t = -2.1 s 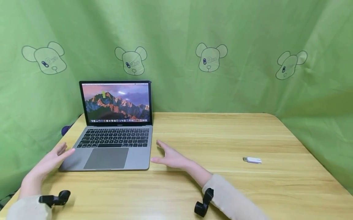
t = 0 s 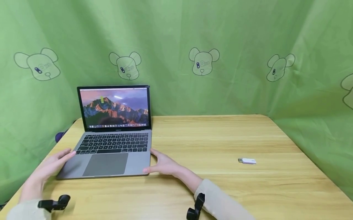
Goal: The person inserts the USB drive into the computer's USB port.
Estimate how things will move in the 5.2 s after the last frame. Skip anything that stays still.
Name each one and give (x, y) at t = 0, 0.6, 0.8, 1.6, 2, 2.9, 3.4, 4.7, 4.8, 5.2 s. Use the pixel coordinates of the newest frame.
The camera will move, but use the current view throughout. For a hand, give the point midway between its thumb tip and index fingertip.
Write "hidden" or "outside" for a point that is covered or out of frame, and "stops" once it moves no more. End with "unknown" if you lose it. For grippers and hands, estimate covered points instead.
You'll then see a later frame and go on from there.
left hand: (83, 149) (83, 150) (82, 150) (82, 150) (82, 150) (80, 152) (80, 152) (82, 155) (82, 155) (84, 157)

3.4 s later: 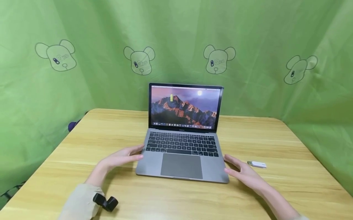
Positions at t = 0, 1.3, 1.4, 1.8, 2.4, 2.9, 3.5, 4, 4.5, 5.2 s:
white USB flash drive: (257, 164) (257, 164) (257, 164) (257, 164) (257, 164) (251, 162) (250, 162) (249, 159) (243, 151) (231, 143)
left hand: (152, 149) (154, 152) (155, 153) (156, 155) (157, 160) stops
right hand: (233, 160) (232, 159) (232, 159) (232, 159) (252, 154) (258, 158) (257, 163) (255, 160) (250, 152) (239, 144)

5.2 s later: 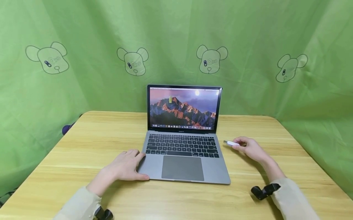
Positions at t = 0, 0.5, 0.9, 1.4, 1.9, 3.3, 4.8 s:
white USB flash drive: (232, 144) (229, 143) (227, 143) (227, 144) (227, 144) stops
right hand: (239, 144) (237, 142) (235, 142) (234, 143) (234, 143) stops

